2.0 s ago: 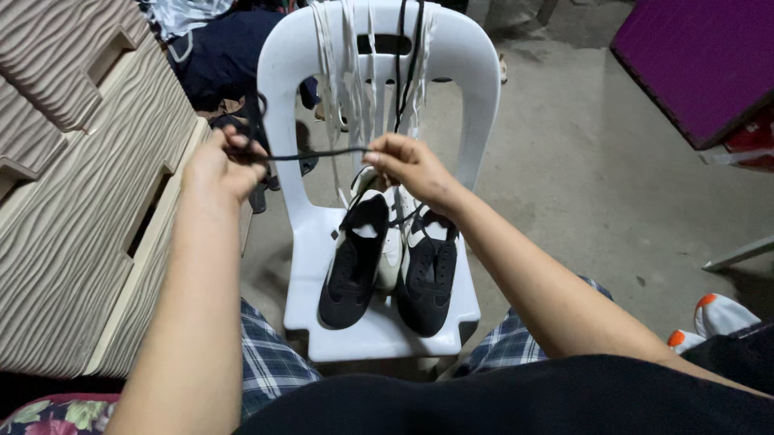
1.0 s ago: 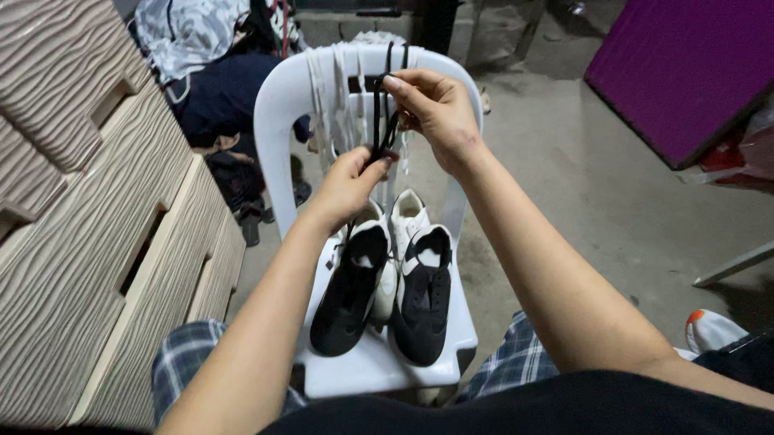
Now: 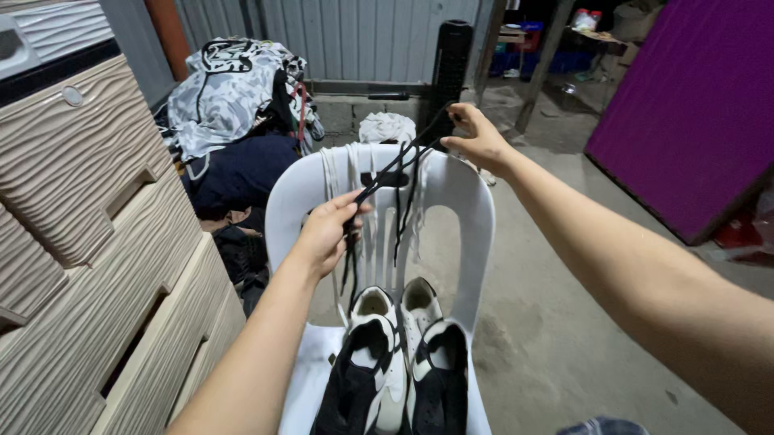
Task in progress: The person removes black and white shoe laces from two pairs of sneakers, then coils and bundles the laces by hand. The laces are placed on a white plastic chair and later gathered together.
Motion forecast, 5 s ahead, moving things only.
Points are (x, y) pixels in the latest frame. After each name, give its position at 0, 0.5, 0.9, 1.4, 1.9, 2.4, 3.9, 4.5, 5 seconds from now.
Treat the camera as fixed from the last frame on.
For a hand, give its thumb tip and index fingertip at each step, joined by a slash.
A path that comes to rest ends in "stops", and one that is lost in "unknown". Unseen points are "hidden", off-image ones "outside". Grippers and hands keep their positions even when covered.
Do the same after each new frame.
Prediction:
black shoelace: (393, 167) (390, 180) (394, 186) (389, 188) (370, 201) stops
black sneaker with white trim: (357, 381) (357, 381) (357, 381) (357, 381) (357, 381) (346, 391) (455, 320) (527, 327) (515, 332)
black sneaker with white trim: (440, 381) (440, 381) (440, 381) (440, 381) (440, 381) (428, 399) outside (455, 415) (450, 413)
left hand: (355, 203)/(366, 193) (386, 162)/(388, 155) (398, 163)/(397, 155) (389, 176)/(390, 160) (358, 205)/(364, 194) (351, 329)/(356, 321) (466, 311)/(463, 288) (482, 344)/(475, 329) (467, 408)/(459, 375)
right hand: (443, 141)/(447, 106) (450, 122)/(446, 115) (407, 141)/(396, 147) (401, 147)/(390, 141) (409, 213)/(400, 208) (421, 341)/(417, 335) (509, 344)/(482, 351) (545, 374)/(536, 347) (539, 385)/(525, 359)

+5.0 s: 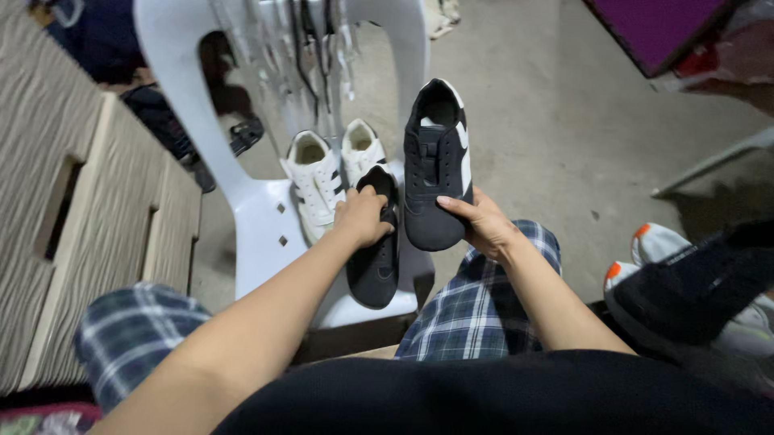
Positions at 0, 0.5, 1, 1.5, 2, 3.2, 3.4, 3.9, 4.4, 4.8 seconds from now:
black sneaker with white trim: (437, 166) (342, 150) (77, 267) outside (53, 406) outside stops
black sneaker with white trim: (374, 238) (280, 205) outside outside (11, 414) outside stops
white sneaker with black stripes: (314, 184) (314, 184) (314, 184) (314, 184) (314, 184) (288, 211) (297, 210) (292, 209) (263, 233) (99, 255)
white sneaker with black stripes: (362, 151) (362, 151) (362, 151) (362, 151) (362, 151) (345, 197) (349, 197) (345, 196) (325, 199) (196, 210)
left hand: (389, 232)/(383, 208) (284, 202)/(261, 189) outside outside outside (282, 191)/(273, 166) (302, 196)/(287, 174) (301, 194)/(286, 177) (276, 206)/(258, 197) (116, 209)/(94, 213)
right hand: (443, 200)/(439, 184) (364, 181)/(357, 158) (151, 293)/(162, 251) (49, 414)/(55, 421) (100, 420)/(122, 413) (325, 167)/(321, 152) (335, 186)/(334, 157) (337, 186)/(342, 165) (320, 190)/(332, 172) (192, 191)/(194, 174)

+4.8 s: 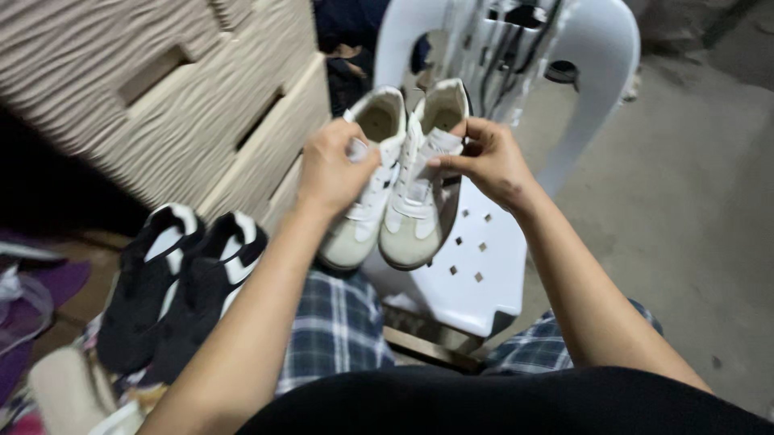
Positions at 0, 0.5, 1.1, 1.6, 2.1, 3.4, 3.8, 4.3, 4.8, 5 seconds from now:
black shoelace: (514, 54) (514, 54) (514, 54) (514, 54) (514, 54) (468, 153) (451, 233) (474, 181) (471, 173) (473, 197)
black shoelace: (537, 58) (537, 58) (537, 58) (537, 58) (537, 58) (468, 113) (458, 219) (439, 238) stops
white sneaker with black stripes: (363, 179) (132, 227) (105, 283) (58, 332) (104, 268) stops
white sneaker with black stripes: (423, 176) (193, 255) (157, 306) (151, 306) stops
left hand: (376, 150)/(360, 147) (57, 154)/(67, 173) (44, 247)/(60, 257) (65, 221)/(67, 234) (262, 123)/(260, 130) (476, 145)/(479, 156) (467, 213)/(474, 219) (448, 178)/(450, 186) (406, 162)/(409, 167) (408, 165)/(412, 172)
right hand: (436, 160)/(443, 148) (219, 223)/(221, 208) (160, 302)/(142, 273) (348, 175)/(345, 165) (496, 117)/(497, 107) (466, 216)/(466, 182) (482, 251)/(478, 245) (513, 211)/(500, 207) (564, 193)/(547, 200) (582, 195)/(566, 202)

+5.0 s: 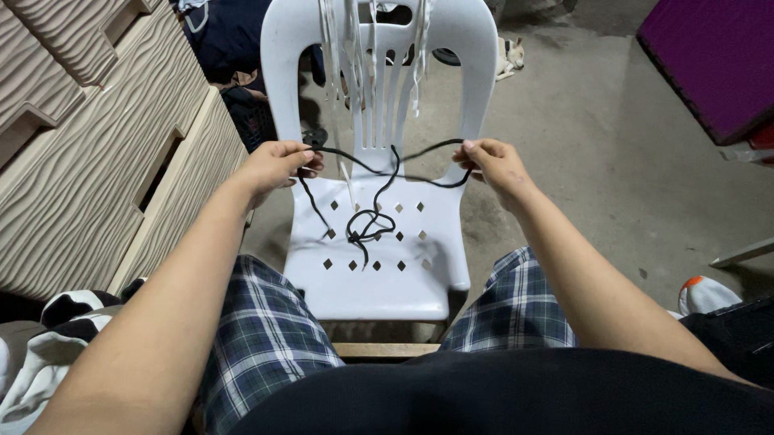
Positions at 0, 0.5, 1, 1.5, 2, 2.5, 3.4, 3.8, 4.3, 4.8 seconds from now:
black shoelace: (385, 170) (386, 173) (377, 202) (373, 203) (365, 210) (363, 204) (403, 150) (420, 133) (424, 139) (430, 153)
black shoelace: (373, 220) (373, 220) (373, 220) (373, 220) (373, 220) (381, 234) (413, 177) (427, 132) (430, 135) (433, 164)
left hand: (310, 155)/(318, 161) (307, 151)/(314, 155) (343, 205)/(338, 197) (321, 258)/(321, 256) (353, 234)/(352, 237) (339, 201)/(342, 206) (402, 170)/(410, 153) (354, 151)/(356, 170) (337, 170)/(341, 192) (392, 174)/(403, 181)
right hand: (469, 143)/(461, 153) (456, 157)/(453, 151) (372, 265)/(361, 254) (376, 270)/(378, 268) (356, 244)/(360, 233) (371, 212)/(371, 217) (417, 141)/(414, 161) (492, 116)/(486, 141) (526, 99)/(510, 124) (446, 141)/(440, 149)

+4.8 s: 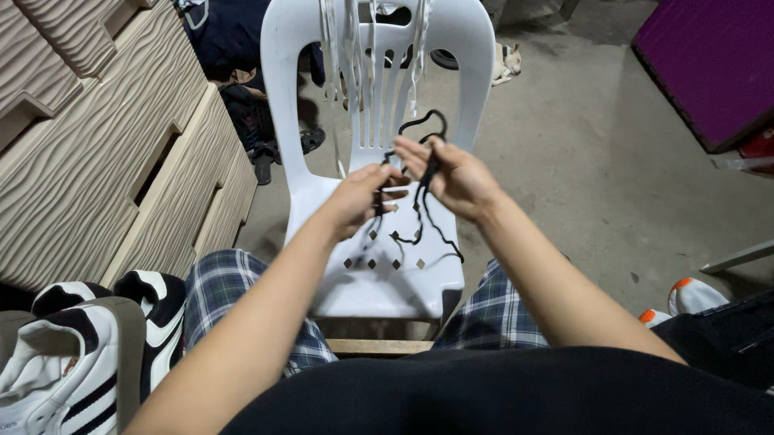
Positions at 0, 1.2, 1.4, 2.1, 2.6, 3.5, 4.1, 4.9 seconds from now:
black shoelace: (423, 151) (437, 144) (428, 168) (402, 190) (404, 190) (415, 183) (425, 185) (418, 189)
black shoelace: (427, 163) (446, 147) (433, 172) (408, 197) (408, 195) (419, 189) (429, 191) (423, 196)
left hand: (386, 169)/(397, 176) (370, 205)/(370, 221) (395, 236)/(387, 233) (398, 169)/(404, 183) (391, 175)/(388, 191) (391, 182)/(398, 188) (406, 186)/(397, 189) (402, 186)/(399, 175)
right hand: (438, 138)/(432, 145) (468, 121)/(462, 123) (433, 150)/(421, 127) (403, 199)/(395, 195) (413, 200)/(402, 157) (418, 174)/(406, 163) (428, 174)/(426, 173) (421, 178)/(415, 190)

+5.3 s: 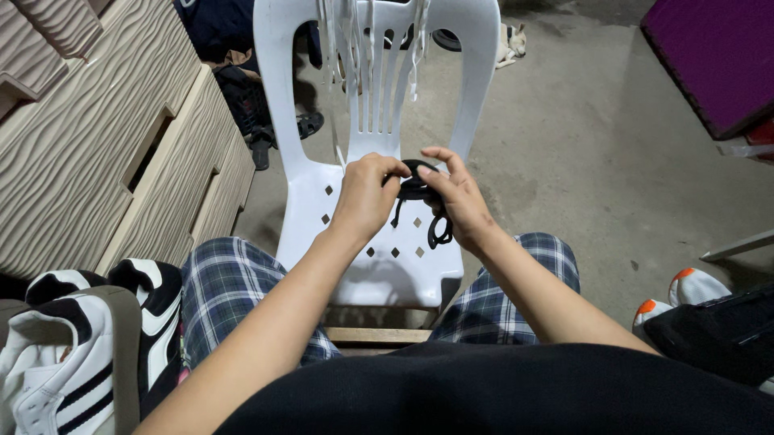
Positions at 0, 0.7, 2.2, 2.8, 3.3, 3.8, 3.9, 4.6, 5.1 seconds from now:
black shoelace: (417, 184) (417, 201) (376, 177) (390, 197) stops
black shoelace: (422, 190) (423, 206) (383, 179) (396, 202) stops
white shoelace: (417, 46) (417, 46) (417, 46) (417, 46) (417, 46) (420, 20) (419, 23) (395, 95) (387, 193)
left hand: (393, 179)/(405, 172) (412, 176)/(412, 196) (332, 168)/(335, 179) (365, 160)/(348, 153) (354, 103)/(360, 99) (380, 44)/(385, 39) (382, 52)/(387, 47) (365, 23)/(377, 36) (205, 59)/(223, 70)
right hand: (421, 172)/(421, 153) (418, 169)/(421, 158) (438, 187)/(438, 191) (456, 189)/(456, 185) (436, 100)/(431, 99) (416, 6)/(426, 13) (417, 10)/(424, 20) (381, 139)/(384, 144) (434, 205)/(434, 213)

